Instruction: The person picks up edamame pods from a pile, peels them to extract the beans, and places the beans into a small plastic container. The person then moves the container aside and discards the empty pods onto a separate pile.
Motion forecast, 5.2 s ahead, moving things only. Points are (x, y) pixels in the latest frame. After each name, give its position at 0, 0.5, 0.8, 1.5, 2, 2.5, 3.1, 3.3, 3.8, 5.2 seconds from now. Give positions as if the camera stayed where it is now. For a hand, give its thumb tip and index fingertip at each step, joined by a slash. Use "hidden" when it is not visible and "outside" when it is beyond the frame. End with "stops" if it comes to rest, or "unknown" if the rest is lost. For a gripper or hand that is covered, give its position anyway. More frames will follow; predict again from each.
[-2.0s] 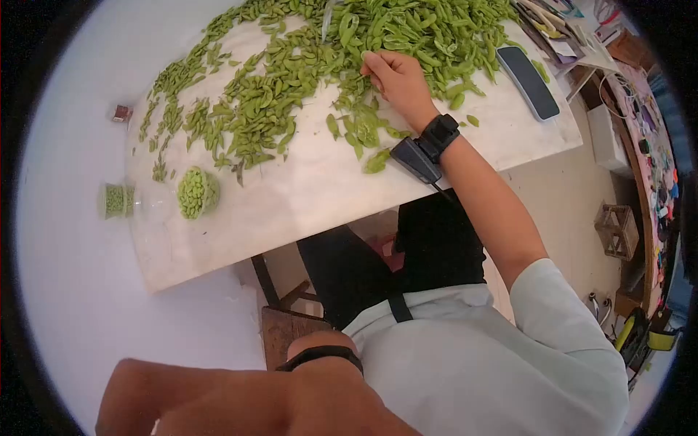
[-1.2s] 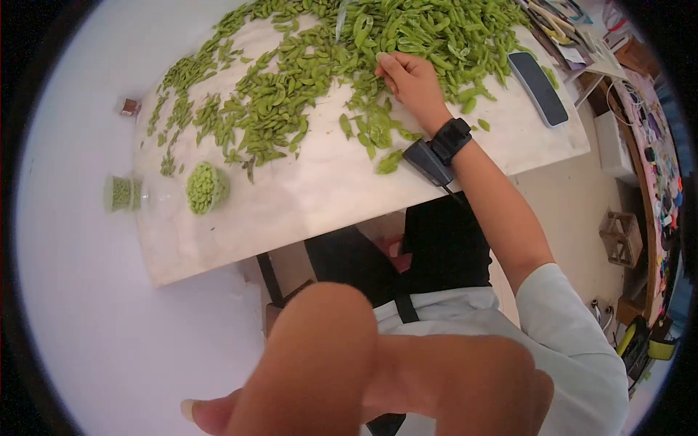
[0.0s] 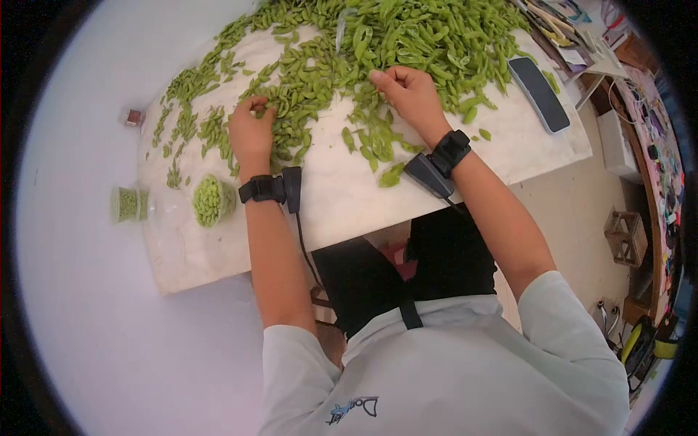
green edamame pod: hidden (252, 110) (347, 78) (357, 92) (358, 96) (342, 93) (356, 90) (356, 92) stops
left hand: (271, 110)/(262, 101) (264, 105)/(261, 96) (325, 82)/(326, 71) (360, 98)/(356, 87) (360, 100)/(354, 93) (349, 96)/(345, 86) (350, 93)/(351, 86) (346, 91)/(351, 91) (346, 91)/(349, 98) (347, 88)/(354, 99)
right hand: (372, 77)/(384, 94) (373, 78)/(375, 87) (371, 79)/(368, 91) (366, 85)/(374, 110) (365, 92)/(370, 101) (384, 67)/(382, 65) (365, 85)/(372, 105) (363, 90)/(370, 106) (358, 98)/(360, 114) (359, 99)/(366, 114)

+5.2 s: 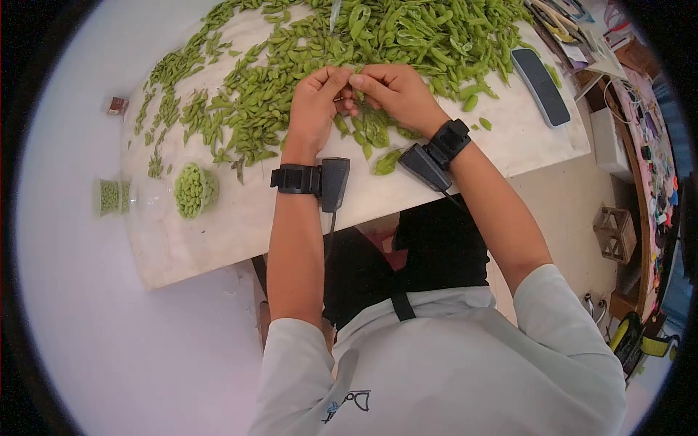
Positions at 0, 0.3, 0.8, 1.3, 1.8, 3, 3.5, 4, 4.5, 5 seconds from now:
left hand: (341, 68)/(349, 80) (345, 69)/(351, 82) (345, 70)/(351, 78) (348, 71)/(349, 83) (344, 69)/(354, 72) (357, 80)/(353, 66) (356, 76)/(357, 72) (348, 81)/(357, 69) (350, 72)/(344, 62) (349, 73)/(358, 73)
right hand: (355, 81)/(361, 96) (361, 73)/(366, 88) (359, 72)/(362, 91) (360, 73)/(361, 97) (354, 83)/(353, 101) (371, 62)/(384, 101) stops

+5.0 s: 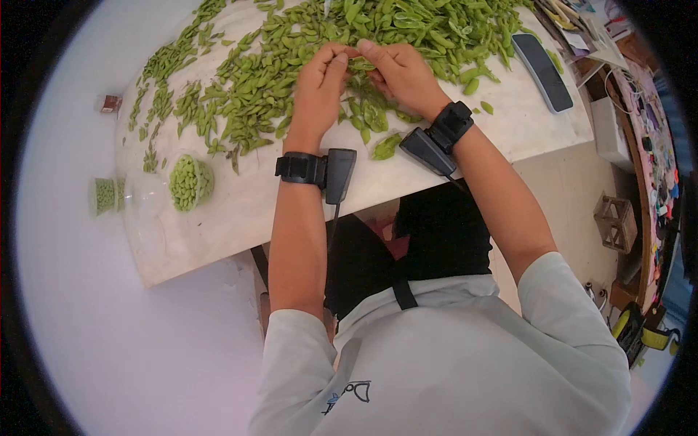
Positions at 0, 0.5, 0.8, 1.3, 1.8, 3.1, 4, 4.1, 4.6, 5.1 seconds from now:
green edamame pod: (359, 64) (360, 59) (371, 66) (378, 65) (353, 63) hidden hidden hidden hidden hidden
shelled green edamame beans: hidden (322, 74) (336, 78) (350, 79) hidden hidden hidden hidden hidden hidden
left hand: (345, 56)/(355, 56) (351, 58)/(344, 52) (367, 72)/(359, 63) (380, 69)/(366, 68) (280, 53)/(284, 58) (159, 156)/(163, 144) (264, 67)/(267, 56) (273, 65)/(275, 49) (266, 75)/(258, 69) (281, 64)/(268, 54)
right hand: (363, 46)/(379, 83) (360, 49)/(384, 83) (365, 45)/(388, 79) (370, 42)/(390, 77) (364, 46)/(371, 71) (369, 45)/(357, 51) (369, 46)/(357, 48) (369, 45)/(358, 47) (371, 44)/(359, 48) (366, 48)/(357, 56)

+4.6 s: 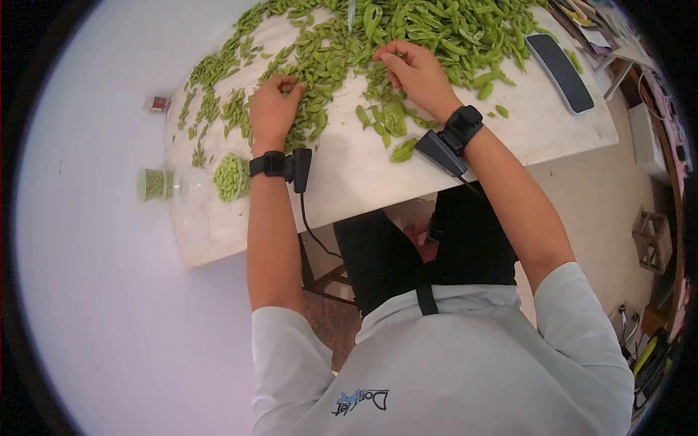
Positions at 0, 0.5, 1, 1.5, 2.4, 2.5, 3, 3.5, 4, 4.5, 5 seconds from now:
green edamame pod: hidden hidden hidden hidden (366, 58) (353, 58) (357, 72) (366, 78) (372, 83) (358, 59) (360, 63)
left hand: (299, 87)/(292, 81) (308, 78)/(297, 69) (317, 70)/(309, 61) (281, 75)/(278, 72) (375, 63)/(373, 51) (367, 63)/(365, 54) (372, 75)/(369, 63) (375, 81)/(370, 72) (379, 81)/(372, 81) (364, 68)/(372, 61) (366, 73)/(373, 68)
right hand: (383, 57)/(375, 60) (379, 61)/(374, 68) (369, 66)/(363, 62) (366, 77)/(359, 81) (380, 53)/(378, 72) (375, 58)/(376, 77) (375, 68)/(384, 87) (379, 68)/(392, 87) (416, 40)/(414, 60) (385, 52)/(377, 60) (372, 64)/(364, 71)

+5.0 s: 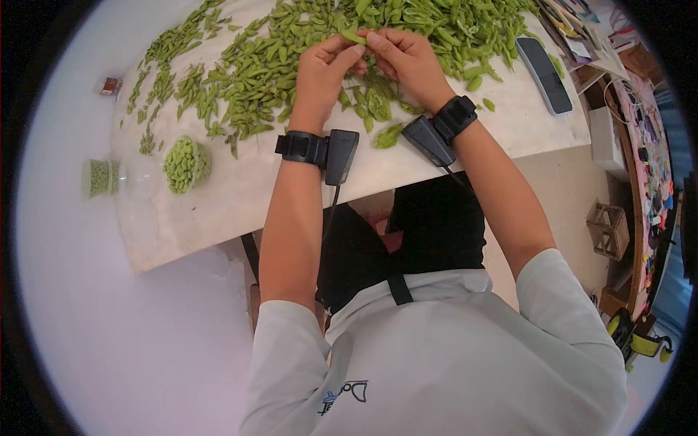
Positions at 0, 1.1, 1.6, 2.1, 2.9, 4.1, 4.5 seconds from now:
left hand: (359, 49)/(366, 45) (350, 44)/(358, 30) (352, 46)/(359, 31) (351, 47)/(359, 32) (341, 45)/(352, 32) (344, 47)/(356, 36) (357, 48)/(364, 36)
right hand: (371, 39)/(357, 46) (372, 38)/(377, 61) (368, 43)/(365, 63) (370, 40)/(372, 63) (375, 36)/(374, 61) (370, 40)/(369, 62) (372, 39)/(360, 55)

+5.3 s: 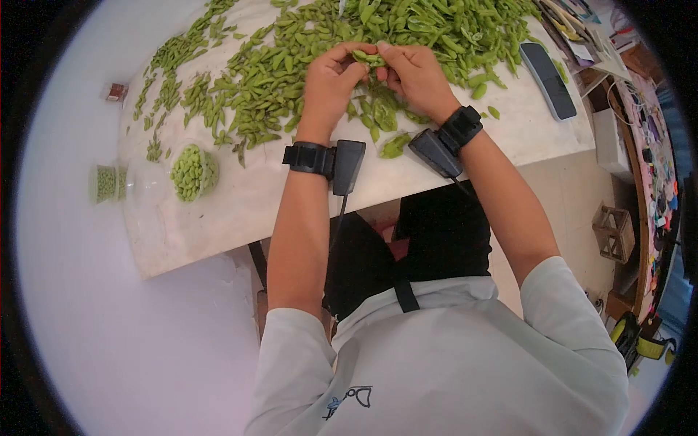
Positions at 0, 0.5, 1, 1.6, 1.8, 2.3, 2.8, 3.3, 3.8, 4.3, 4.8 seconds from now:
green edamame pod: (368, 58) (377, 57) (382, 58) (376, 57) (376, 56) (374, 55) (374, 55) (375, 55) (368, 58) (359, 61) (360, 61)
left hand: (363, 65)/(372, 52) (372, 66)/(367, 53) (377, 61)/(372, 56) (373, 60)/(370, 55) (369, 60)/(366, 51) (353, 58)/(347, 54) (174, 156)/(168, 153) (170, 186)/(166, 179) (250, 94)/(248, 98) (349, 56)/(347, 49) (355, 70)/(347, 55)
right hand: (381, 45)/(378, 77) (382, 43)/(389, 76) (383, 43)/(390, 71) (378, 48)/(389, 79) (378, 48)/(388, 80) (380, 46)/(388, 76) (381, 43)/(387, 74) (382, 40)/(388, 71) (376, 49)/(373, 75) (366, 61)/(365, 77) (370, 58)/(378, 80)

